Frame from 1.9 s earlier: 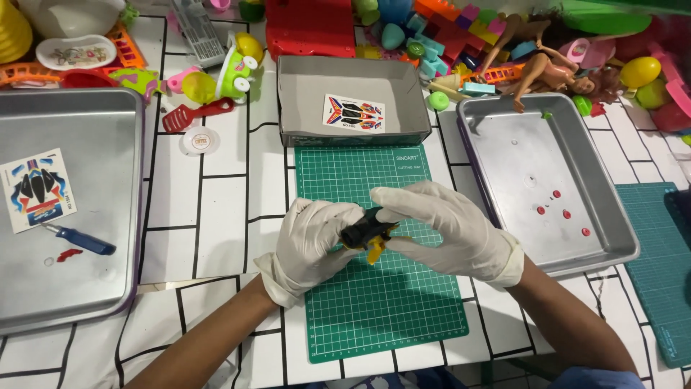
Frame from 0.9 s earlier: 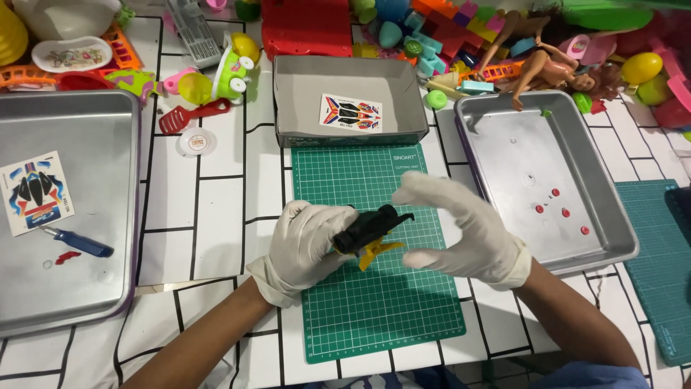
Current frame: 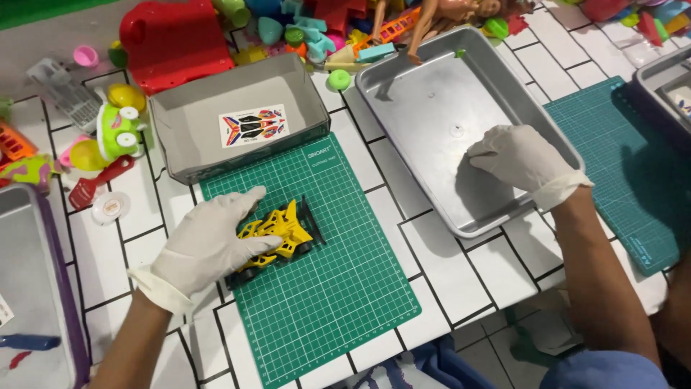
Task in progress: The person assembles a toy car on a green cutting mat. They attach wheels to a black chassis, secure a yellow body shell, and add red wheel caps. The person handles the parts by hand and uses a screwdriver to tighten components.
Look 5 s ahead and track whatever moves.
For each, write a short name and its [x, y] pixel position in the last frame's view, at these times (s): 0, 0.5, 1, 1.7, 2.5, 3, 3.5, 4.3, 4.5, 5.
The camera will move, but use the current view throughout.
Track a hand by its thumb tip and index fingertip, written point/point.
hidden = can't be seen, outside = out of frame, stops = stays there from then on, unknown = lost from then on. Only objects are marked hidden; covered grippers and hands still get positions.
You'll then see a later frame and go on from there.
yellow and black toy car: [270, 240] [283, 249] [277, 250] [273, 249] [277, 249] [281, 249] [277, 245] [278, 249] [286, 249] [287, 238]
small red wheel cap: [438, 148] [459, 132] [325, 220] [328, 221] [331, 221] [327, 219] [323, 213] stops
small red wheel cap: [480, 135] [480, 135] [480, 135] [480, 135] [480, 135] [480, 135] [467, 134] [441, 131] [433, 130] [338, 257]
left hand: [281, 248]/[264, 191] [280, 280]/[282, 218] [287, 301]/[252, 210] [283, 277]/[253, 216] [283, 276]/[254, 216] [282, 273]/[255, 216] [282, 280]/[241, 207] [288, 278]/[259, 213] [295, 276]/[278, 218] [297, 264]/[277, 212]
right hand: [478, 157]/[470, 157] [466, 134]/[459, 132] [335, 219]/[331, 214] [333, 226]/[324, 219] [336, 229]/[338, 221] [332, 230]/[334, 219] [449, 143]/[430, 135] [485, 122]/[485, 119] [433, 137]/[431, 127] [344, 259]/[338, 253]

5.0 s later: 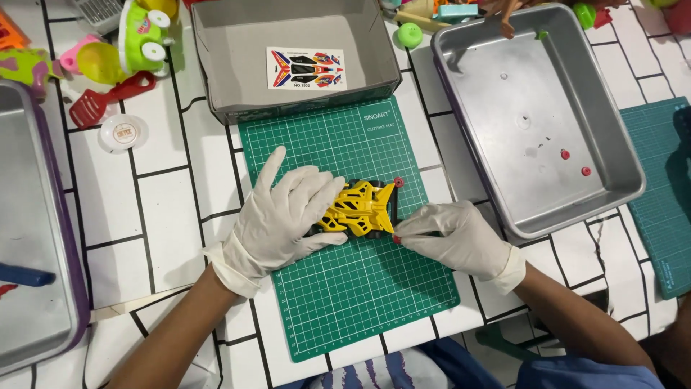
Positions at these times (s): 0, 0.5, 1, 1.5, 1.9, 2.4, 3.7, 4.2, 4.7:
yellow and black toy car: [345, 209] [346, 207] [345, 207] [333, 189] [332, 190] [332, 188] [333, 189] [333, 189] [344, 208]
small red wheel cap: [398, 182] [398, 182] [398, 182] [376, 151] stops
small red wheel cap: [397, 239] [396, 243] [380, 243] [377, 241] [382, 227] [388, 210] [388, 209] [404, 222] [404, 222]
left hand: [350, 239]/[339, 178] [351, 239]/[338, 178] [350, 236]/[336, 176] [345, 217]/[314, 164] [342, 217]/[314, 166] [342, 216]/[315, 164] [343, 217]/[315, 164] [345, 224]/[313, 159] [312, 249]/[281, 145]
right hand: [402, 242]/[396, 234] [398, 250]/[398, 240] [407, 239]/[405, 211] [380, 250]/[370, 215] [408, 207]/[406, 196] [392, 214]/[394, 193] [392, 213]/[394, 191] [427, 207]/[424, 161] [576, 162]/[577, 140]

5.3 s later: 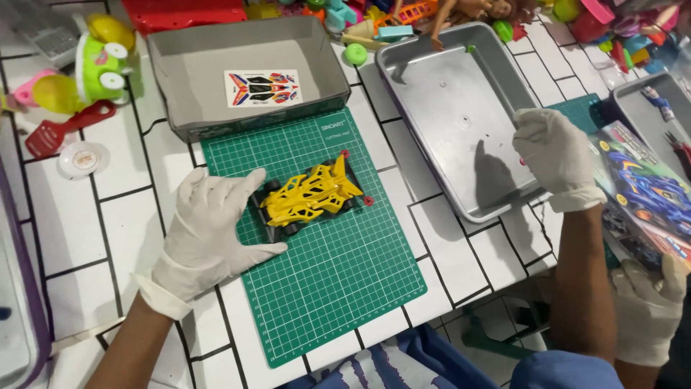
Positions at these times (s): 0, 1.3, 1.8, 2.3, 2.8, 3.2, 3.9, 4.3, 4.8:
left hand: [288, 256]/[260, 173] [295, 261]/[241, 177] [295, 259]/[238, 181] [293, 256]/[236, 189] [294, 258]/[234, 179] [293, 260]/[238, 171] [291, 259]/[249, 174] stops
right hand: [521, 143]/[513, 118] [257, 193]/[243, 169] [260, 192]/[231, 165] [266, 193]/[224, 164] [264, 191]/[226, 158] [265, 188]/[234, 157] [268, 190]/[241, 153] [266, 196]/[234, 146] [266, 190]/[243, 157]

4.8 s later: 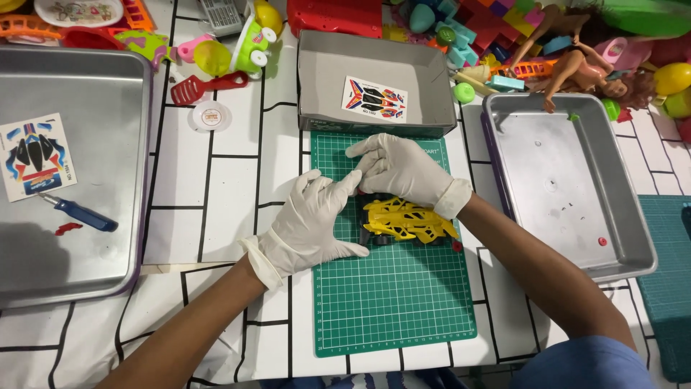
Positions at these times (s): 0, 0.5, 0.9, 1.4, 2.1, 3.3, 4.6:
small red wheel cap: [602, 241] [602, 241] [602, 241] [602, 241] [602, 241] [497, 216] hidden
left hand: [367, 260]/[357, 170] [369, 259]/[359, 171] [368, 259]/[359, 173] [367, 260]/[356, 174] [366, 260]/[363, 168] [371, 266]/[369, 158] [367, 261]/[354, 163]
right hand: [364, 191]/[351, 155] [366, 188]/[354, 161] [362, 187]/[353, 161] [365, 190]/[354, 170] [643, 210]/[633, 188] [498, 216]/[502, 205] [377, 249]/[369, 240]

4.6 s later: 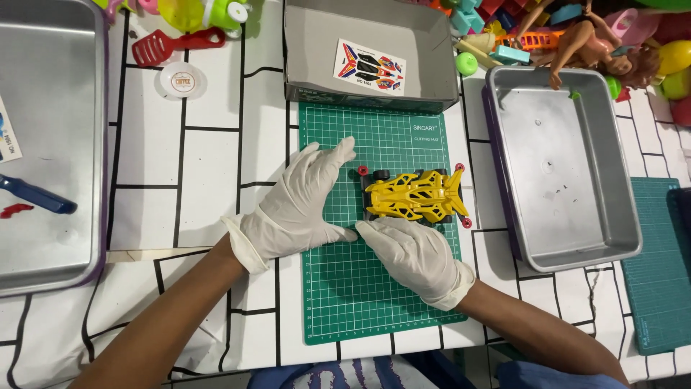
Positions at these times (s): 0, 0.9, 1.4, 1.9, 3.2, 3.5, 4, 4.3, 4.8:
left hand: [360, 245]/[348, 139] [360, 244]/[350, 141] [361, 243]/[351, 142] [365, 227]/[356, 132] outside/[594, 369] outside/[634, 344] outside/[604, 53] outside [490, 275]/[481, 183]
right hand: [372, 232]/[364, 224] [375, 231]/[368, 211] [374, 231]/[371, 199] [543, 199]/[546, 194] outside outside [514, 333]/[536, 359] [431, 388]/[416, 384] [618, 318]/[632, 346]

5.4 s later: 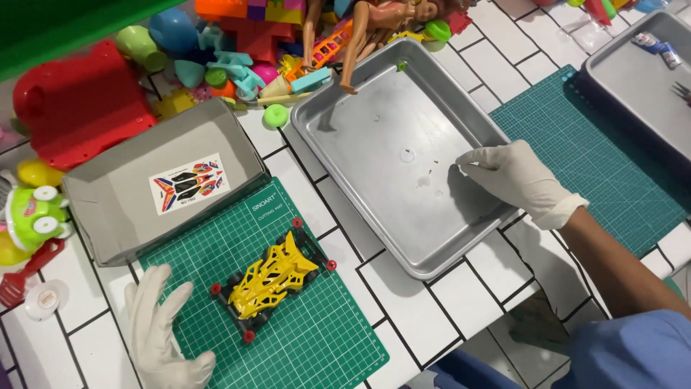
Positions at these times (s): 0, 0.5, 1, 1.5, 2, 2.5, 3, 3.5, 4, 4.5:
yellow and black toy car: [271, 281] [271, 281] [276, 271] [244, 328] [255, 324] [259, 322] stops
tiny black screw: [458, 164] [445, 175] [344, 252] [261, 300] [249, 293] [243, 294] [243, 297] stops
left hand: [213, 347]/[188, 287] [228, 360]/[192, 298] [295, 311]/[248, 264] [249, 374]/[228, 299] [267, 364]/[244, 301] [277, 363]/[234, 306] stops
right hand: [467, 169]/[459, 165] [456, 176]/[452, 171] [361, 244]/[357, 240] [282, 293]/[272, 287] [267, 282]/[263, 283] [276, 283]/[261, 284] [269, 286]/[259, 285] [264, 287]/[262, 286] [265, 287]/[262, 289] [268, 282]/[261, 290]

